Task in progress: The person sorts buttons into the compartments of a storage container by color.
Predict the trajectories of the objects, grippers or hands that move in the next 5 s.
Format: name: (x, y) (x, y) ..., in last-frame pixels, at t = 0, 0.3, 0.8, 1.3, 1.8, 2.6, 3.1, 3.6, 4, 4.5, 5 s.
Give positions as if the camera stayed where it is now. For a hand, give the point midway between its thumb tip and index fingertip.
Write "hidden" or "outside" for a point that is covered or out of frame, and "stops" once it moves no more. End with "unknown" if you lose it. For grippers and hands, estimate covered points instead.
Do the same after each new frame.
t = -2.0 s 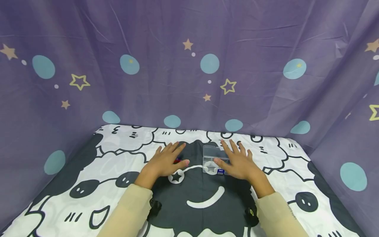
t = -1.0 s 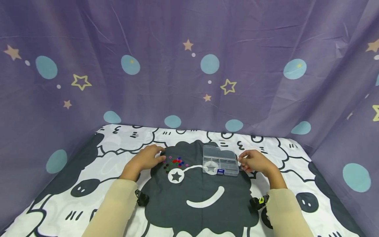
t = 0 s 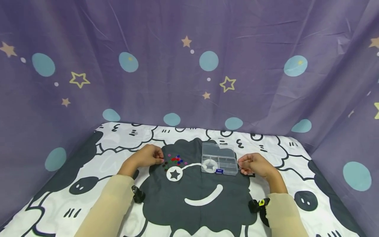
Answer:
pink button: (163, 161) (164, 160) (162, 159) (170, 155) (181, 158) (200, 161) (204, 166) stops
left hand: (158, 161) (158, 160) (157, 160) (165, 154) (179, 155) (195, 161) (200, 163) (195, 160) (186, 157) (180, 163) (180, 163)

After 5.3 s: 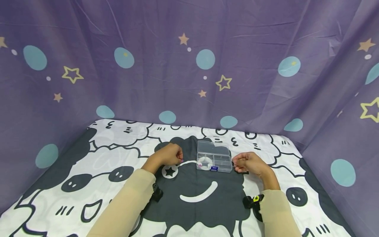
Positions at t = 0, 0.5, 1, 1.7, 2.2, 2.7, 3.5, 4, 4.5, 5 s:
pink button: (181, 161) (181, 160) (182, 158) (190, 158) (198, 157) (202, 165) stops
left hand: (177, 161) (176, 161) (178, 158) (186, 156) (193, 157) (195, 157) (168, 151) (159, 151) stops

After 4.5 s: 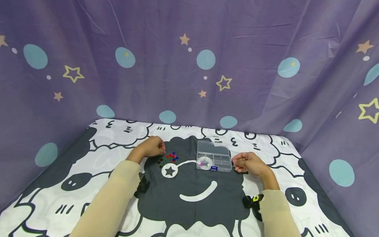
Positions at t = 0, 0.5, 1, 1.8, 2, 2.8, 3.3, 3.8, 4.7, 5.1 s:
pink button: (165, 152) (164, 152) (164, 151) (171, 150) (175, 150) (189, 154) (198, 156) (199, 163) stops
left hand: (160, 153) (159, 153) (159, 152) (167, 151) (170, 150) (184, 154) (193, 157) (191, 155) (172, 151) (165, 153)

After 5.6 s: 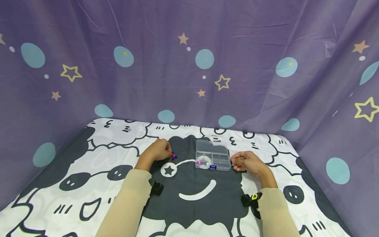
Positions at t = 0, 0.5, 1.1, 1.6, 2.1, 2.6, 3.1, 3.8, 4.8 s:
pink button: (173, 155) (173, 155) (173, 153) (176, 151) (183, 152) (190, 152) (195, 154) (200, 162) (200, 162)
left hand: (164, 154) (166, 153) (166, 152) (170, 151) (178, 151) (186, 151) (191, 154) (193, 155) (173, 150)

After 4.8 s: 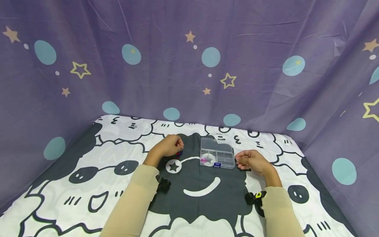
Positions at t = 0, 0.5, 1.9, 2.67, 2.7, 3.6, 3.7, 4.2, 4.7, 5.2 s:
pink button: (178, 155) (178, 155) (177, 152) (183, 149) (183, 149) (199, 153) (200, 154) (208, 160) stops
left hand: (178, 148) (172, 152) (171, 152) (178, 149) (178, 149) (193, 153) (195, 153) (196, 152) (186, 147) (171, 146)

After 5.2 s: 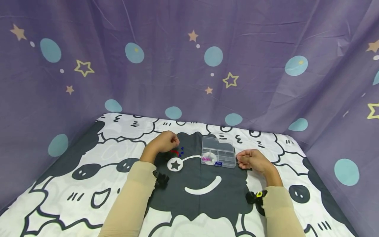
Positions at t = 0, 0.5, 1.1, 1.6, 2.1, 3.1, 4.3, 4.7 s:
red button: (174, 151) (174, 151) (174, 150) (176, 146) (189, 144) (218, 152) (220, 154) hidden
left hand: (173, 145) (167, 151) (166, 151) (172, 146) (184, 144) (210, 152) (212, 154) (202, 149)

